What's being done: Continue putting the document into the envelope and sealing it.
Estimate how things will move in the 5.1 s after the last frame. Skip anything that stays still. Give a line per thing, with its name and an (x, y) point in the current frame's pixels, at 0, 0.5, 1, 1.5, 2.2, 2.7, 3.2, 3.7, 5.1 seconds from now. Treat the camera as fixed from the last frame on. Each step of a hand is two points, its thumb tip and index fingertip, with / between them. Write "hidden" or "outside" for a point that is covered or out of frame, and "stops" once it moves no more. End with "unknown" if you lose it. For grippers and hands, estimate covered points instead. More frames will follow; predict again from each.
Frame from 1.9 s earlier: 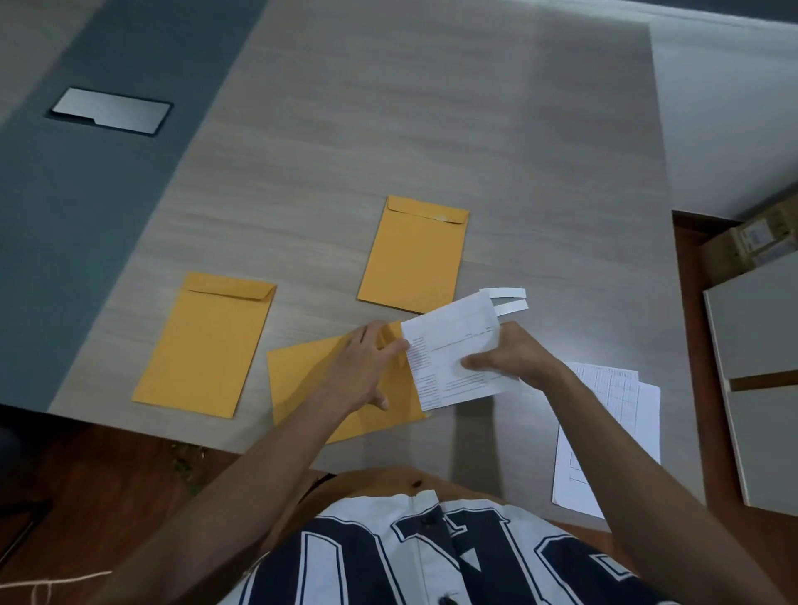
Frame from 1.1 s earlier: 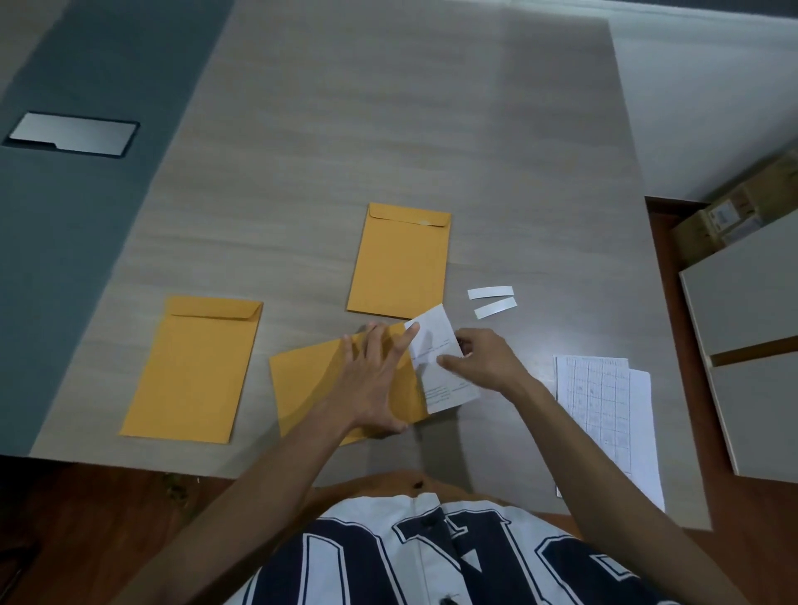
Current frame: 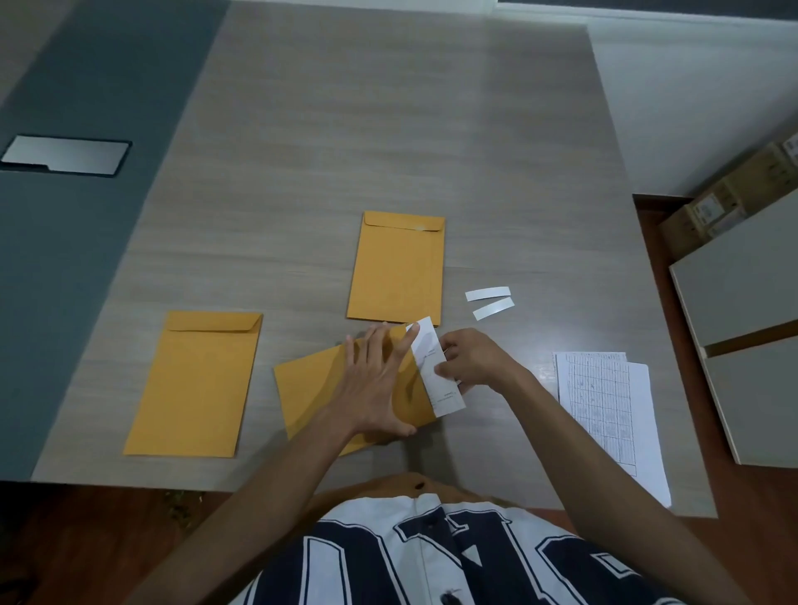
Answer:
yellow envelope: (354, 389) (355, 388) (357, 387) (358, 384) (366, 378) (377, 377) (381, 376) (368, 385) (368, 386)
white printed document: (434, 368) (433, 368) (436, 368) (436, 370) (443, 353) (444, 344) (448, 374) hidden hidden
white adhesive backing strip: hidden hidden hidden hidden hidden hidden (471, 379) (446, 375) (444, 362)
left hand: (418, 430)/(411, 325) (419, 427)/(417, 323) (412, 435)/(406, 325) (416, 429)/(415, 323) (422, 423)/(419, 314) (423, 425)/(416, 315) (421, 425)/(416, 316) (407, 435)/(411, 337) (420, 424)/(408, 345)
right hand: (439, 366)/(432, 356) (437, 364)/(426, 349) (435, 361)/(425, 342) (426, 364)/(422, 344) (422, 347)/(422, 342) (431, 346)/(426, 343) (440, 355)/(434, 365) (442, 357)/(443, 353) (447, 387)/(457, 377)

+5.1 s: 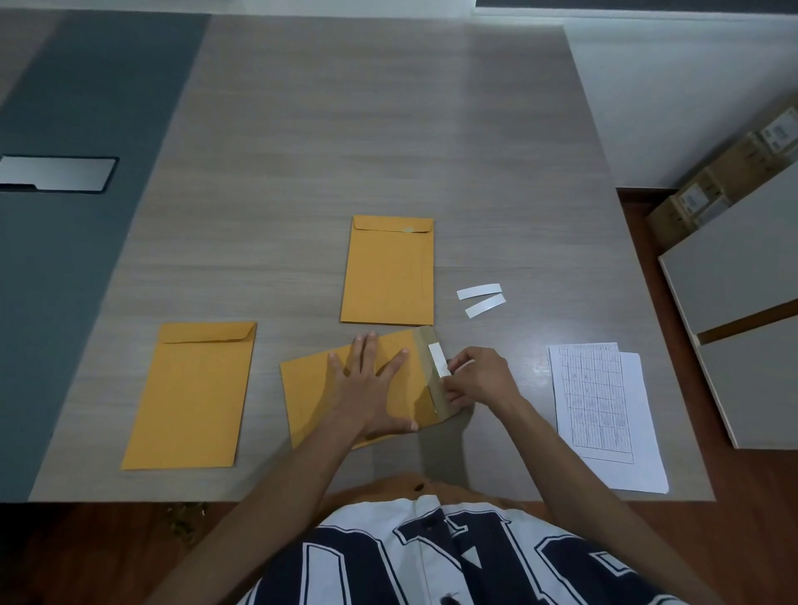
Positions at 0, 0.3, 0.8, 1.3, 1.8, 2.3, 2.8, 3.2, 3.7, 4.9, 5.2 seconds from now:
yellow envelope: (364, 388) (367, 387) (368, 388) (368, 386) (379, 405) (371, 419) (374, 417) (374, 416) (375, 417) (364, 349) (392, 281)
white adhesive backing strip: (439, 361) (462, 314) (475, 273) (479, 273) stops
left hand: (418, 423)/(402, 345) (418, 424)/(401, 345) (418, 422)/(400, 345) (420, 420)/(402, 343) (427, 399)/(398, 345) (401, 411)/(378, 361) (392, 382)/(401, 347) (391, 384)/(397, 347) (390, 377)/(393, 340) (369, 288)/(370, 284) (367, 237)/(361, 228)
right hand: (443, 385)/(452, 374) (471, 331)/(476, 322) (499, 268)/(488, 261) (496, 265)/(495, 260) (452, 361)/(452, 348) (445, 395)/(437, 370) (408, 402)/(418, 370) (448, 424)/(452, 405) (447, 428)/(450, 400) (420, 318)/(438, 318) (418, 243)/(441, 237)

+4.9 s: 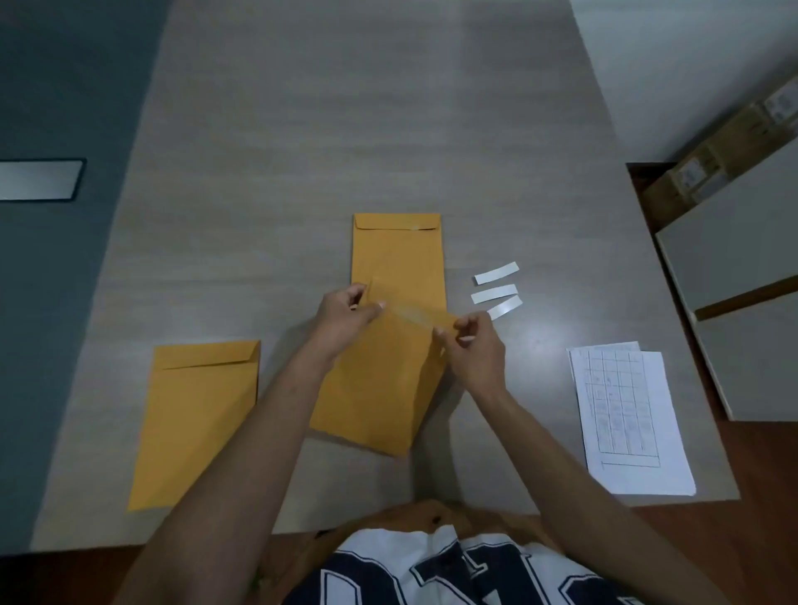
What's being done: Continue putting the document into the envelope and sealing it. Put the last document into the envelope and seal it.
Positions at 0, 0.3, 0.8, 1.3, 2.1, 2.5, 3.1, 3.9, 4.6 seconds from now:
yellow envelope: (382, 368) (405, 293) (398, 274) stops
yellow envelope: (193, 422) (193, 422) (193, 422) (193, 422) (199, 421) (295, 423) (384, 434) (394, 445) (444, 447)
white document with printed table: (630, 418) (630, 418) (630, 418) (630, 418) (630, 418) (630, 418) (630, 418) (630, 418) (607, 414)
left hand: (383, 301)/(383, 297) (375, 243)/(367, 233) (365, 231)/(352, 216) (368, 241)/(366, 218) (249, 373)/(214, 361) (340, 448)/(327, 418) (414, 473)/(414, 436) (467, 423)/(463, 401) (626, 402)/(608, 346)
right hand: (438, 329)/(457, 328) (430, 246)/(453, 237) (420, 236)/(438, 214) (427, 238)/(423, 229) (349, 353)/(354, 330) (390, 413)/(407, 383) (479, 421)/(475, 419) (539, 414)/(545, 406) (651, 473)/(662, 493)

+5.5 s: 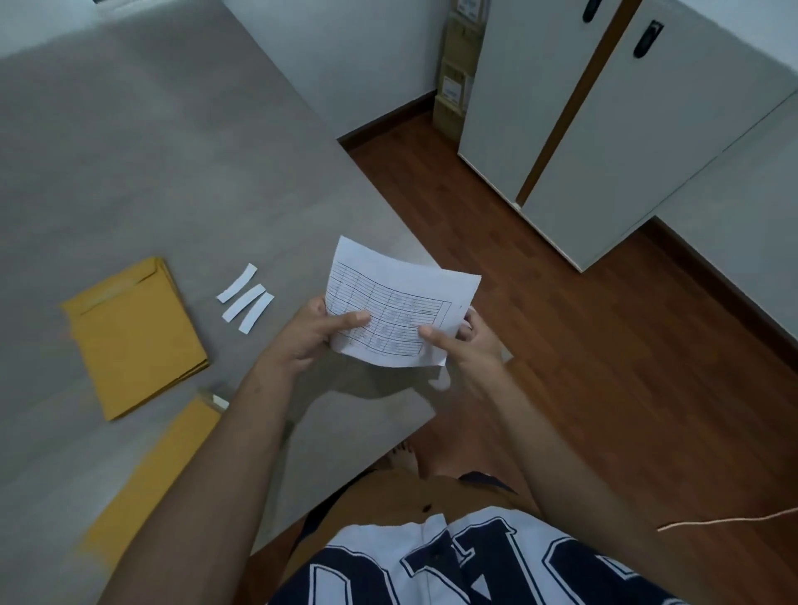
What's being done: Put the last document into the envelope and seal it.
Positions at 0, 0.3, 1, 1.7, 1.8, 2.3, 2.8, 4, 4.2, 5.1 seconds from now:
yellow envelope: (168, 484) (168, 484) (168, 484) (168, 484) (168, 484) (167, 511) (160, 509) (116, 509) (104, 506) (103, 504)
white document with printed table: (399, 307) (378, 305) (381, 330) (359, 330) (336, 330) (266, 362) (278, 394) (259, 408) (255, 406) (246, 411)
left hand: (369, 322)/(372, 302) (333, 330)/(318, 303) (330, 359)/(337, 347) (316, 363)/(309, 350) (283, 367)/(274, 345) (240, 426)/(188, 438) (245, 433)/(190, 436) (246, 495)/(175, 402) (240, 486)/(171, 394) (246, 481)/(172, 387)
right hand: (420, 333)/(442, 311) (403, 323)/(419, 303) (404, 337)/(415, 327) (386, 344)/(395, 330) (365, 342)/(373, 323) (286, 361)/(294, 343) (295, 392)/(293, 375) (265, 397)/(269, 382) (253, 402)/(261, 385) (232, 409)/(240, 413)

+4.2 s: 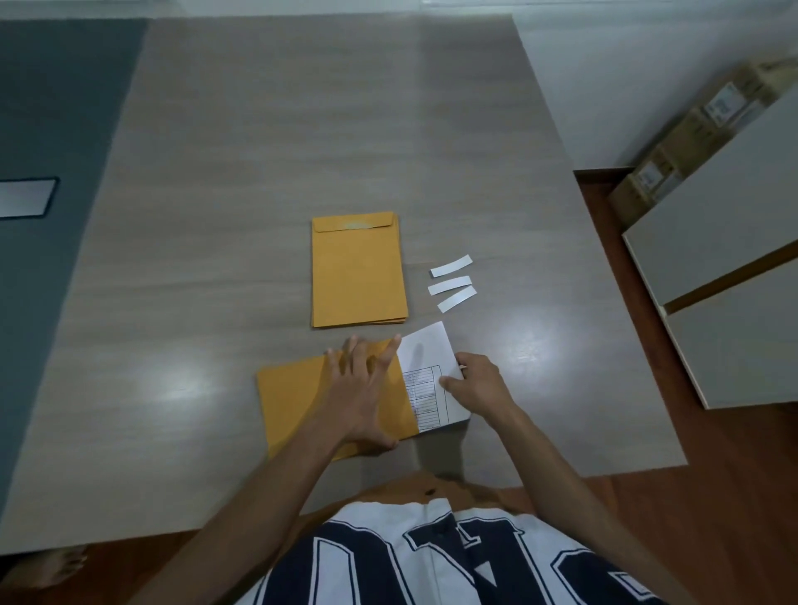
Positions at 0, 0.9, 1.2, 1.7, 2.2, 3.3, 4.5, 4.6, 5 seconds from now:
yellow envelope: (339, 398) (363, 399) (367, 404) (356, 401) (358, 398) stops
white adhesive backing strip: (448, 375) (448, 375) (448, 375) (431, 374) (428, 373) (431, 372) (428, 373) (416, 356) (439, 250)
left hand: (403, 440)/(392, 334) (423, 440)/(414, 330) (426, 445)/(421, 334) (415, 421)/(399, 356) (414, 410)/(404, 349) stops
right hand: (439, 374)/(444, 363) (429, 371)/(436, 379) (423, 379)/(421, 387) (436, 375)/(435, 374) (427, 364)/(427, 342) (419, 355)/(418, 329) (422, 350)/(425, 347) (424, 330)/(428, 329) (460, 240)/(460, 241)

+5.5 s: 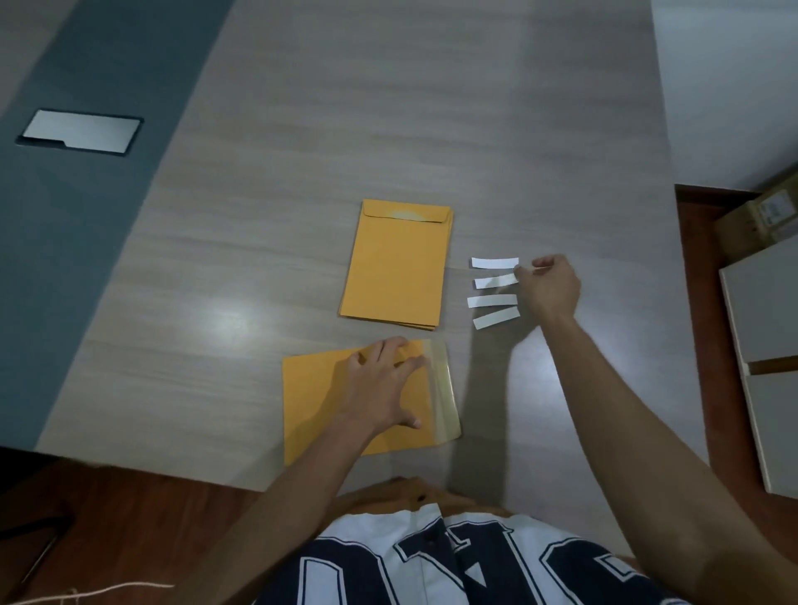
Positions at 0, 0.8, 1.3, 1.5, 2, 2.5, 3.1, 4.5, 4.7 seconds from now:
yellow envelope: (368, 399) (365, 406) (355, 410) (354, 411) (356, 411) (357, 410) (355, 420) (402, 267) (403, 268)
left hand: (423, 423)/(421, 356) (400, 411)/(399, 345) (385, 403)/(408, 351) (378, 380)/(407, 349) (377, 377)/(407, 350) (407, 413)/(425, 371) (398, 395)/(399, 345) (375, 207)/(361, 207) (383, 203)/(363, 203)
right hand: (520, 268)/(533, 266) (428, 393)/(474, 367) (409, 408)/(418, 366) (416, 406)/(411, 363) (444, 477)/(437, 434) (438, 477)/(437, 430) (422, 435)/(436, 421) (434, 212)/(450, 216) (430, 209)/(453, 213)

